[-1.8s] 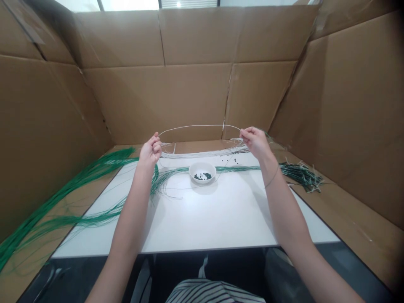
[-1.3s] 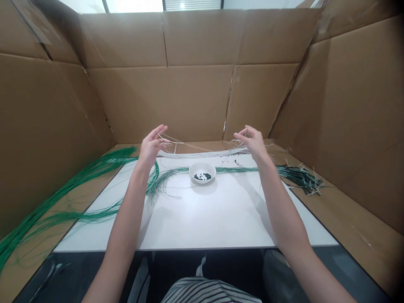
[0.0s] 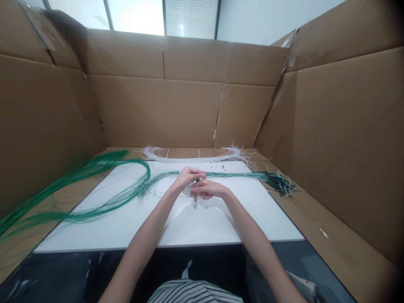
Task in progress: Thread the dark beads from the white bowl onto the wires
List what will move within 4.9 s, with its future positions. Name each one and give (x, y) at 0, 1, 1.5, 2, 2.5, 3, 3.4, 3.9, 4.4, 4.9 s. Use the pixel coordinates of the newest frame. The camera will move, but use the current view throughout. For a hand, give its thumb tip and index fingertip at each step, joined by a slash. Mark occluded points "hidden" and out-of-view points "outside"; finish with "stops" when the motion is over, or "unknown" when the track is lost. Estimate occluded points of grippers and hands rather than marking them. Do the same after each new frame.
left hand: (206, 176)/(206, 176) (201, 174)/(204, 180) (200, 174)/(202, 176) (199, 173)/(200, 173) (185, 165)/(185, 167) (185, 168)/(184, 173) (186, 171)/(185, 176) (186, 176)/(185, 178) (187, 173)/(187, 176) (188, 173)/(189, 177)
right hand: (193, 188)/(194, 195) (204, 169)/(199, 168) (198, 174)/(197, 180) (193, 181)/(194, 187) (193, 180)/(189, 176) (186, 171)/(184, 171) (188, 171)/(187, 171) (196, 184)/(191, 182) (194, 183)/(190, 183) (194, 176)/(193, 175)

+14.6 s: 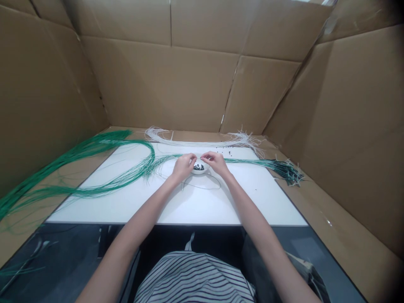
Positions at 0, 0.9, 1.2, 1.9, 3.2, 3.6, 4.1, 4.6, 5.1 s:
left hand: (195, 159)/(197, 160) (196, 158)/(198, 159) (195, 158)/(198, 159) (194, 161)/(197, 158) (191, 156)/(191, 157) (194, 154)/(194, 155) (195, 154)/(195, 155) (192, 152)/(192, 154) (196, 154)/(196, 154)

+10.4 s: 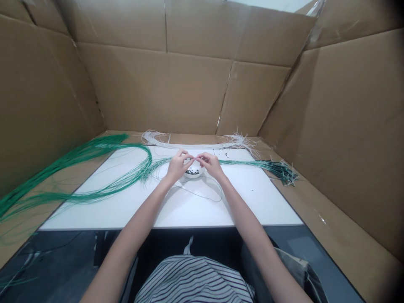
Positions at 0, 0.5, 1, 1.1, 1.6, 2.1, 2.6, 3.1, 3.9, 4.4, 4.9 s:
right hand: (197, 159)/(196, 160) (199, 158)/(200, 156) (203, 155)/(201, 153) (203, 155)/(201, 153) (202, 156)/(200, 154) (200, 157)/(198, 156) (200, 158)/(198, 156) (200, 158)/(198, 156) (198, 160)/(198, 161) (195, 161)/(195, 158) (190, 173)/(187, 173)

